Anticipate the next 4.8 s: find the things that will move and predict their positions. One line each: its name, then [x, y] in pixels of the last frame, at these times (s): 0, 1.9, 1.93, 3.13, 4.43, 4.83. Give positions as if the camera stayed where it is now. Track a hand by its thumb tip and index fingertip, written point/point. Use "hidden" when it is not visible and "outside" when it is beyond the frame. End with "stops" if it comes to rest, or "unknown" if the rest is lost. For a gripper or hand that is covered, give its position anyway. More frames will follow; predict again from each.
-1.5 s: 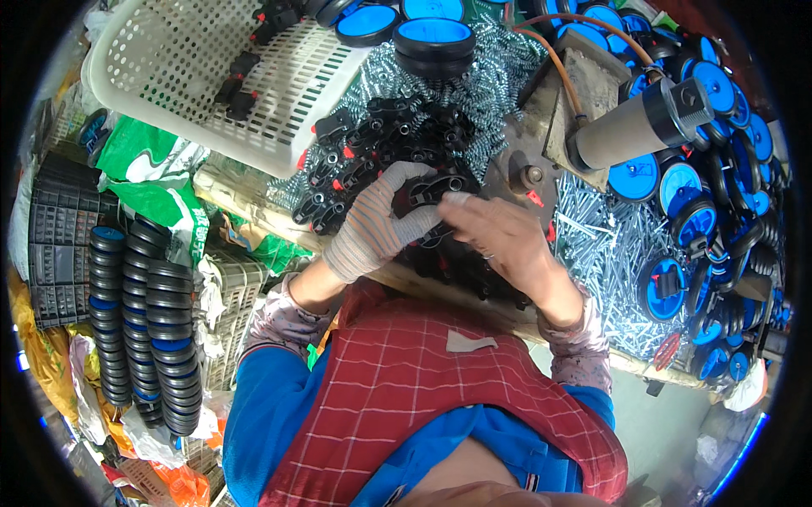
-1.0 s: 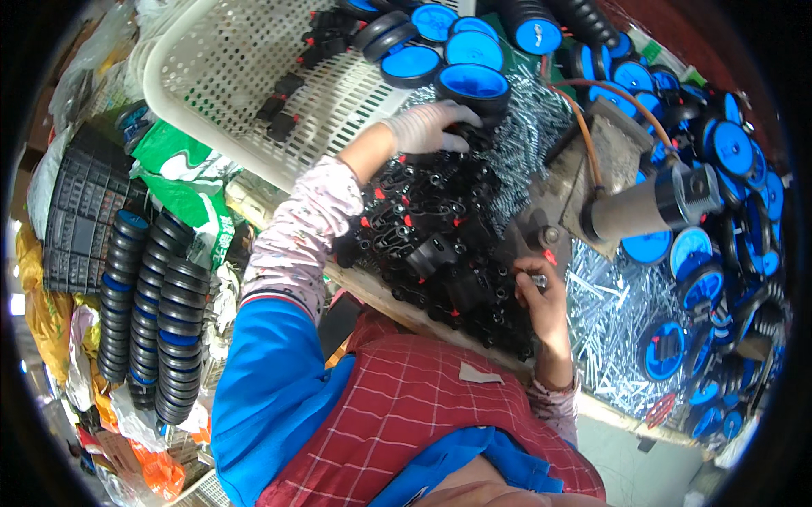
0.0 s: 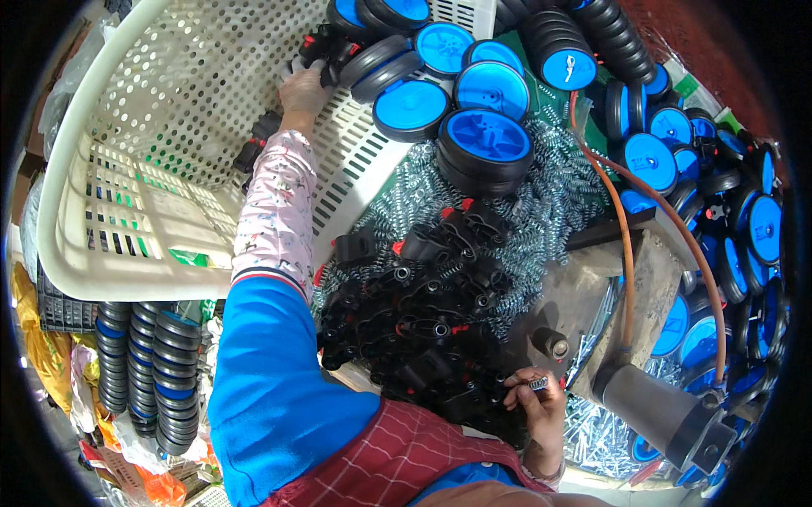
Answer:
black plastic caster bracket: [313, 53] [461, 450] [459, 447] [427, 374] hidden hidden
small metal spring: [537, 383] hidden hidden [492, 363] hidden hidden
left hand: [330, 89]/[323, 63] [433, 452]/[444, 464] [431, 450]/[441, 462] [419, 390]/[415, 364] [369, 377]/[355, 357] [396, 419]/[397, 420]
right hand: [522, 389]/[520, 371] [463, 484]/[466, 443] [466, 476]/[473, 437] [495, 373]/[503, 358] [644, 458]/[654, 455] [640, 475]/[651, 470]

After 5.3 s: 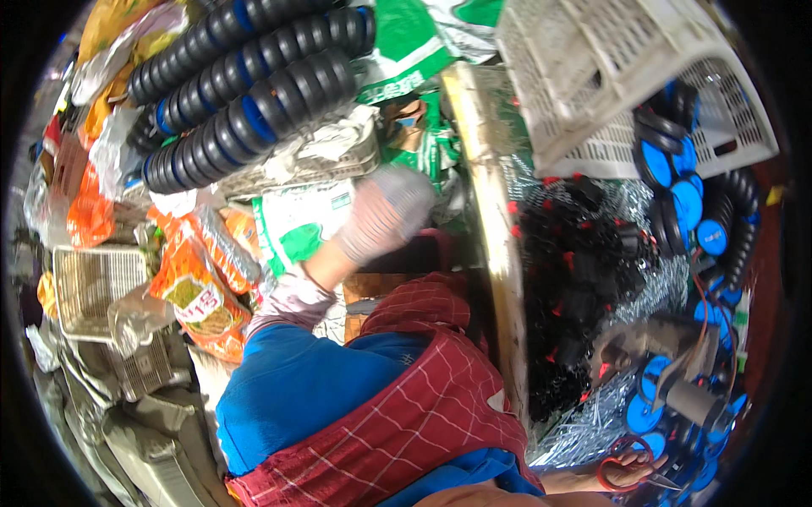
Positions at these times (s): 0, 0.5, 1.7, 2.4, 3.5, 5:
red-handled scissors: [633, 469] [643, 445] [615, 471] [766, 302] [772, 237] [679, 483]
bundle of black and blue wheels: [251, 124] [263, 125] [715, 162] [681, 154] [662, 156] [621, 141]
bundle of black and blue wheels: [241, 74] [241, 74] [241, 74] [241, 74] [241, 74] [230, 31]
left hand: [415, 210]/[426, 192] [242, 133]/[257, 112] unknown
right hand: [649, 457]/[664, 446] [660, 438]/[675, 421] [622, 461]/[632, 454] [764, 299]/[769, 289] [737, 221]/[736, 221] [689, 473]/[692, 474]

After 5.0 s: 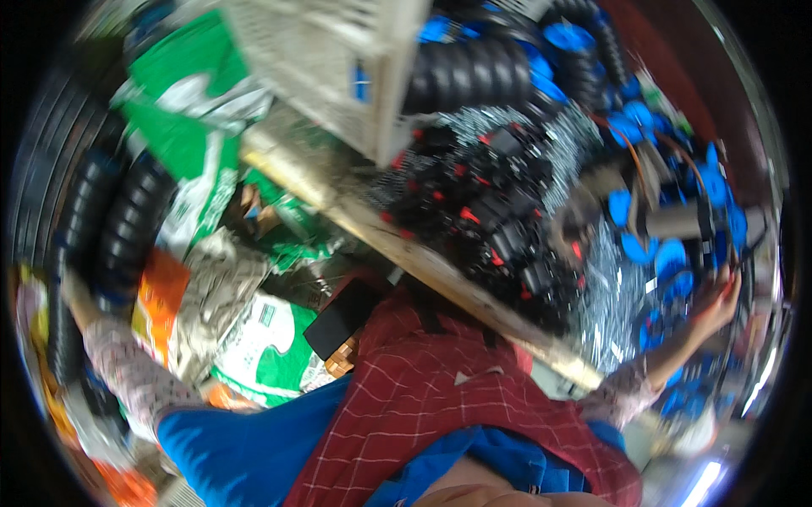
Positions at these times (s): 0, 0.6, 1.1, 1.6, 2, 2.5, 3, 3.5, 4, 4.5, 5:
red-handled scissors: [726, 273] [705, 304] [678, 304] [696, 299] [729, 130] [640, 51] [725, 212] [618, 391] [637, 393] stops
bundle of black and blue wheels: [76, 253] [44, 197] [90, 32] [668, 33] [550, 33] [523, 18] [485, 8] [426, 8] stops
left hand: [68, 256]/[65, 261] [40, 227]/[36, 219] unknown
right hand: [727, 266]/[731, 260] [704, 290]/[709, 278] [677, 291]/[678, 280] [689, 286]/[697, 274] [722, 139]/[730, 111] [627, 56]/[622, 47] [717, 211]/[728, 203] [626, 389]/[628, 397] [635, 379]/[636, 380] [588, 343]/[610, 321] [572, 335]/[580, 318]

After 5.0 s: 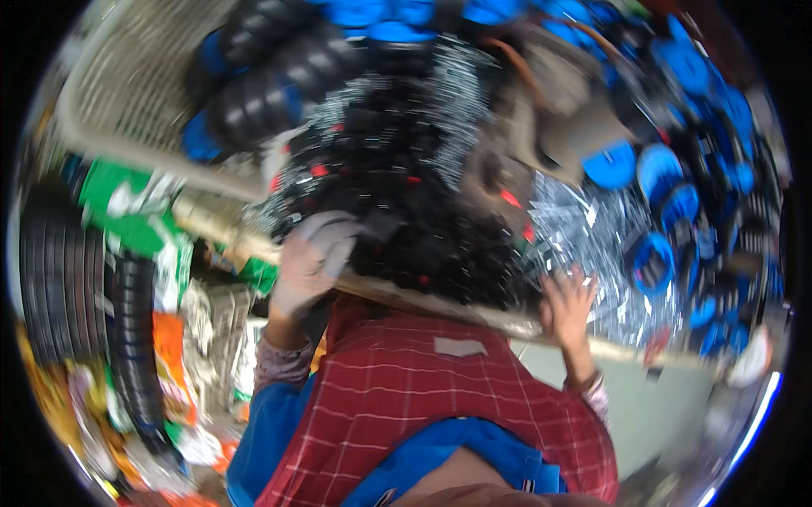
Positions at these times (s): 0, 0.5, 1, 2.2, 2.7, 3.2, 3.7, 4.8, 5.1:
bundle of black and blue wheels: [273, 99] [273, 99] [278, 78] [261, 75] [281, 84] [306, 121] hidden [320, 146] [320, 146]
bundle of black and blue wheels: [254, 32] [254, 32] [254, 32] [254, 32] [254, 32] [254, 32] hidden hidden [294, 40]
white tie string: hidden hidden hidden [222, 142] outside [302, 78] hidden [358, 205] [349, 220]
white tie string: hidden hidden hidden hidden hidden hidden hidden [357, 35] [383, 90]
left hand: [349, 240]/[355, 228] [306, 230]/[295, 212] [288, 173]/[240, 147] [266, 131]/[225, 118] [279, 129]/[265, 106] [340, 174]/[326, 121] [343, 180]/[327, 154] [303, 83]/[282, 51] [304, 94]/[259, 53]
right hand: [548, 295]/[551, 275] [411, 179]/[388, 160] [219, 130]/[225, 128] [248, 116]/[211, 119] outside [277, 49]/[285, 34] [269, 97]/[271, 89] [325, 47]/[330, 57] [570, 276]/[560, 233]

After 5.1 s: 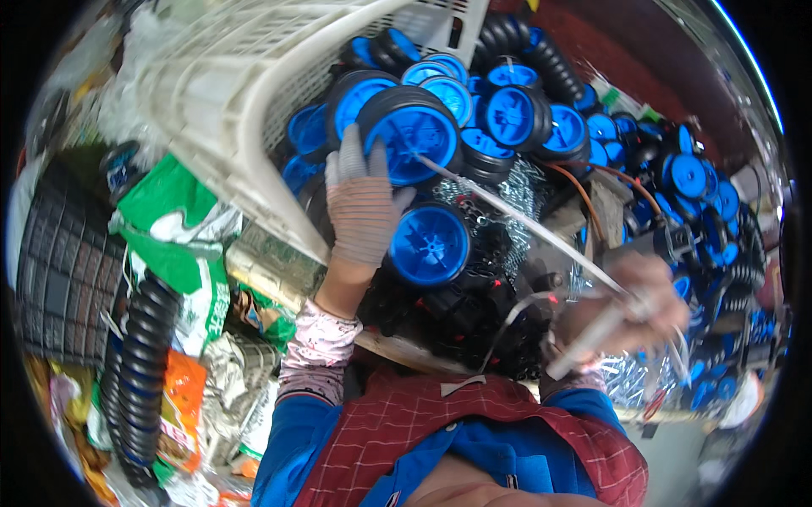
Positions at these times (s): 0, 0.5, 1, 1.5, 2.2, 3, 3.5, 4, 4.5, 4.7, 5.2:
bundle of black and blue wheels: [396, 129] [367, 130] [363, 116] [388, 197] [477, 202] stops
wheel with black bracket attached: [649, 337] [649, 337] [649, 337] [685, 311] [634, 271] [620, 277] [609, 287] [607, 283] [608, 289] [615, 295] [645, 290]
wheel with black bracket attached: hidden [673, 294] [673, 294] [667, 287] [659, 278] [650, 285] [638, 290] [625, 290] [652, 302] [656, 314] hidden
white tie string: [510, 319] [606, 464] hidden hidden hidden hidden hidden hidden hidden hidden hidden
white tie string: [546, 234] [643, 465] hidden hidden hidden hidden hidden hidden hidden hidden hidden
left hand: [411, 190]/[382, 138] [382, 165]/[355, 146] [364, 131]/[332, 116] [392, 218]/[343, 196] [568, 375]/[587, 364] [627, 306]/[646, 295] [626, 296]/[646, 297] [626, 291]/[642, 293] [626, 295]/[642, 298] [639, 297]/[655, 298] [677, 304]/[693, 303]
right hand: [643, 343]/[637, 325] [642, 506]/[640, 502] [618, 408]/[631, 400] [668, 339]/[680, 334] [653, 312]/[662, 304] [665, 290]/[670, 282] [646, 297]/[648, 288] [649, 299]/[649, 289] [671, 317]/[671, 315] [689, 320]/[689, 315] [666, 332]/[667, 325]

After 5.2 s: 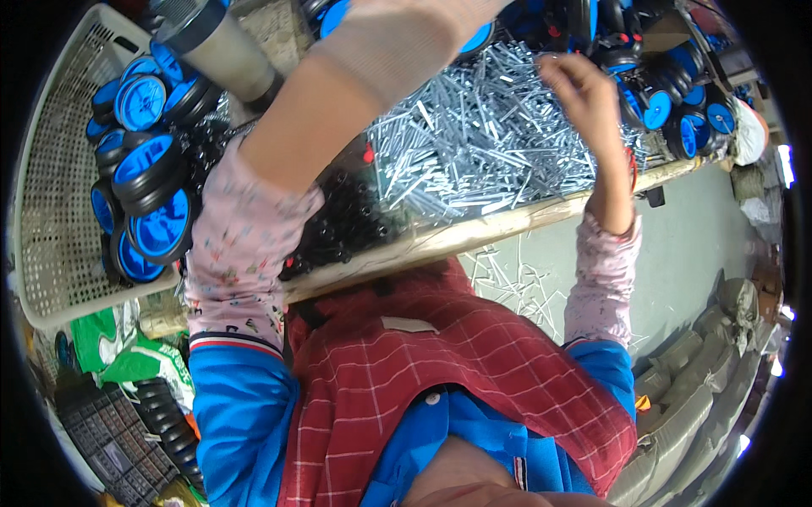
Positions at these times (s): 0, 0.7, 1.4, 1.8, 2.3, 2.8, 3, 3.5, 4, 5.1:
blue wheel with black tire: [145, 161] [145, 161] [132, 163] [114, 180] [318, 203] [386, 213] [434, 144] [420, 109] [372, 104] hidden
blue wheel with black tire: hidden [167, 161] [167, 161] [167, 161] [167, 161] [167, 161] [167, 161] [167, 161] [167, 161] [225, 193]
steel axle pin: hidden hidden [430, 119] [449, 133] [341, 190] [364, 258] [408, 185] [410, 124] [333, 111] hidden
black plastic caster bracket: hidden hidden hidden hidden hidden hidden hidden [290, 149] [297, 132] hidden
left hand: [473, 11]/outside [219, 262]/[210, 247] [165, 185]/[140, 178] [121, 207]/[98, 198] [287, 223]/[295, 191] [311, 257]/[322, 224] [245, 226]/[255, 194] [281, 184]/[278, 152] [307, 133]/[314, 135] [194, 208]/[181, 188]
right hand: [547, 69]/[546, 59] [414, 113]/[414, 107] [444, 124]/[445, 116] [459, 128]/[454, 119] [352, 198]/[336, 174] [410, 257]/[403, 196] [455, 177]/[464, 149] [447, 116]/[441, 107] [366, 121]/[375, 105] [378, 108]/[382, 100]

